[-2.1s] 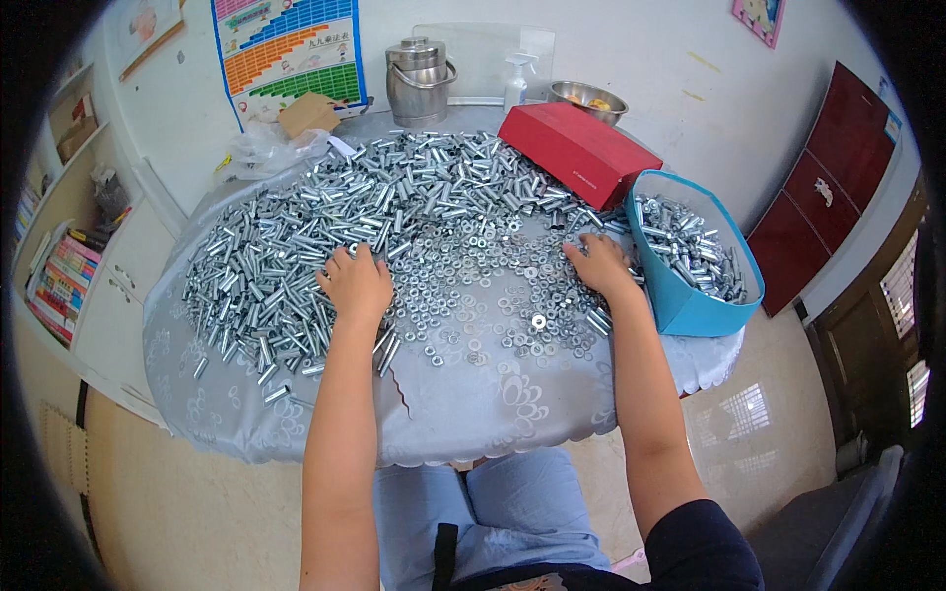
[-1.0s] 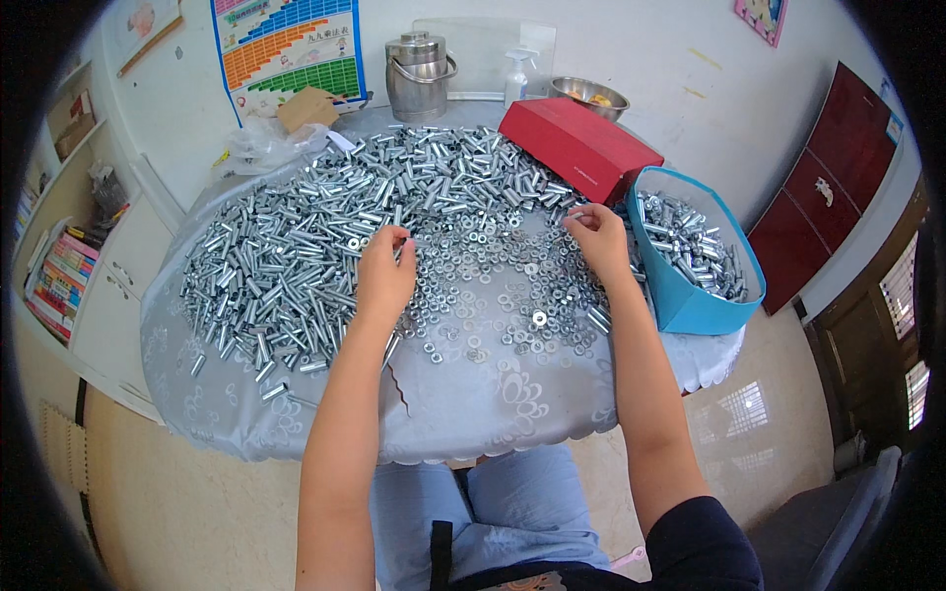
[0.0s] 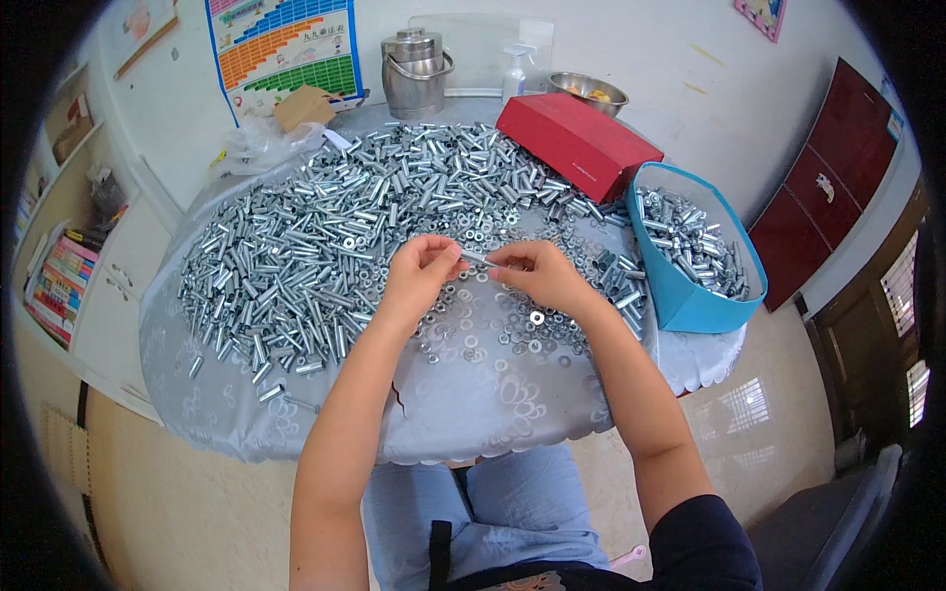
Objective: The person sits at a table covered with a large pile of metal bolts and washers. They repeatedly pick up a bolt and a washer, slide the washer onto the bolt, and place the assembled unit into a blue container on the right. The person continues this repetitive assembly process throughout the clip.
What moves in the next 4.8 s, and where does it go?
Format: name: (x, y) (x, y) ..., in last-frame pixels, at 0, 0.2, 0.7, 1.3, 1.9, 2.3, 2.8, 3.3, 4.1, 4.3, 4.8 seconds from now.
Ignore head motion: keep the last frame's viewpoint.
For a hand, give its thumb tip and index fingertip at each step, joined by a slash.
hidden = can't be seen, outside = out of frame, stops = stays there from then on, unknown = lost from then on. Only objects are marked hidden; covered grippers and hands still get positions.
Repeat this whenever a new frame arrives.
steel bolt: (477, 259) (480, 261) (481, 262) (496, 271) (485, 256) (480, 252) (476, 251) (452, 255) (449, 254) (458, 259) (470, 261)
shiny metal sleeve: (454, 251) (455, 253) hidden hidden (479, 261) (471, 258) (470, 255) (448, 258) (446, 257) (455, 260) (466, 264)
flat metal washer: hidden hidden hidden hidden hidden hidden hidden hidden hidden (497, 269) (481, 257)
left hand: (454, 247)/(456, 246) (458, 248)/(458, 245) (472, 252)/(467, 246) (493, 284)/(489, 268) (478, 270)/(476, 258) (463, 243)/(480, 266) (465, 234)/(459, 277) (449, 242)/(435, 276) (444, 240)/(434, 276) (451, 243)/(437, 281) (463, 245)/(443, 284)
right hand: (494, 277)/(492, 263) (493, 275)/(491, 264) (491, 271)/(483, 256) (499, 238)/(469, 247) (502, 244)/(496, 229) (501, 239)/(495, 238) (490, 248)/(489, 251) (482, 271)/(483, 260) (505, 304)/(508, 287) (500, 280)/(506, 265) (487, 264)/(486, 253)

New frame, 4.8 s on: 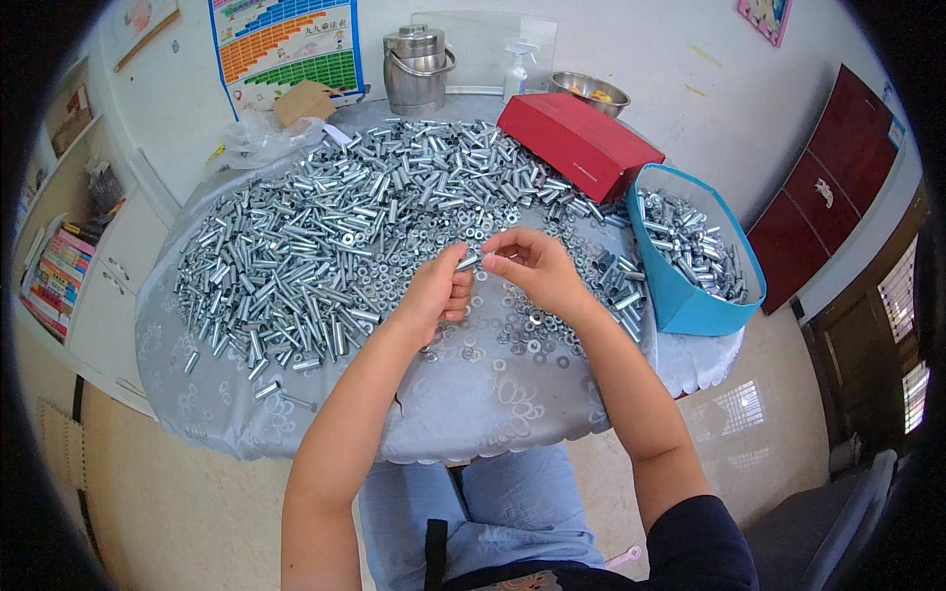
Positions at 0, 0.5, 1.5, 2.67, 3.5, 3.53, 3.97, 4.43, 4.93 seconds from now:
steel bolt: (470, 260) (476, 259) (448, 246) hidden (472, 259) (472, 259) (473, 261) (447, 248) (449, 248)
shiny metal sleeve: (466, 263) (467, 264) (444, 250) hidden (467, 262) (468, 262) (468, 264) (444, 251) (446, 251)
left hand: (462, 243)/(443, 282) (462, 241)/(443, 280) (445, 229)/(430, 274) unknown
right hand: (487, 263)/(486, 251) (485, 266)/(482, 250) (518, 288)/(517, 285) (499, 252)/(497, 238) (491, 264)/(487, 243) (491, 264)/(486, 243) (496, 262)/(487, 245) (505, 269)/(502, 259) (491, 275)/(499, 261)

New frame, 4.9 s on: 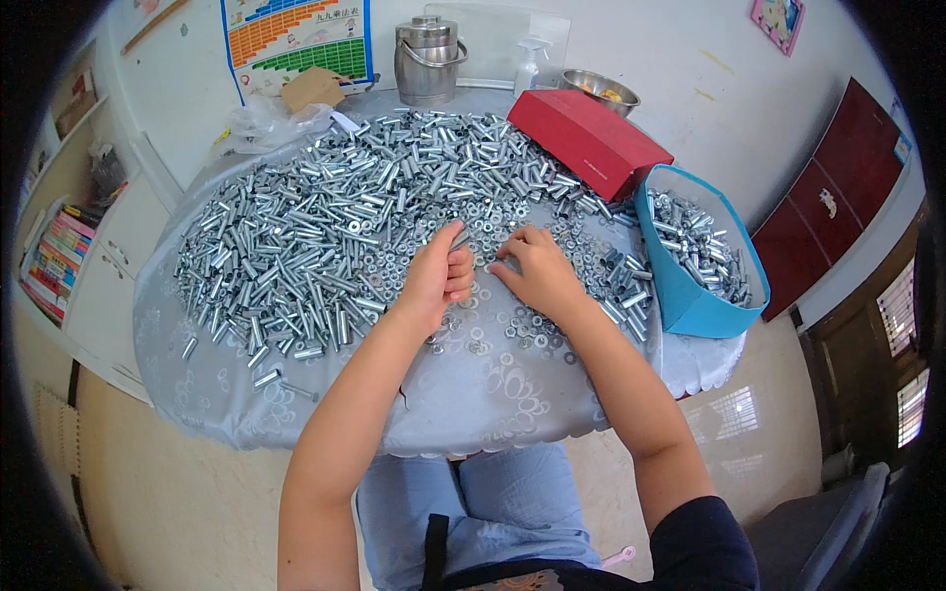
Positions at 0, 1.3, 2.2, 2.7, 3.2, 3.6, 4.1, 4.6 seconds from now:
steel bolt: (460, 239) (467, 247) (476, 250) (477, 256) (482, 259) (485, 263) stops
shiny metal sleeve: (457, 242) (464, 249) (470, 253) (473, 257) (478, 260) (482, 263) stops
steel hex nut: hidden hidden (489, 243) (491, 252) (495, 253) (496, 261) (493, 260) (498, 266)
left hand: (456, 224)/(441, 263) (464, 232)/(446, 269) (465, 239)/(446, 272) (468, 238)/(451, 272) (473, 243)/(457, 273) (477, 247)/(465, 277) stops
right hand: (499, 269)/(507, 255) (508, 282)/(505, 272) (496, 251)/(492, 238) (496, 250)/(495, 248) (493, 263)/(503, 267) (492, 266)/(497, 263) (493, 268)/(494, 275) (490, 266)/(494, 279)

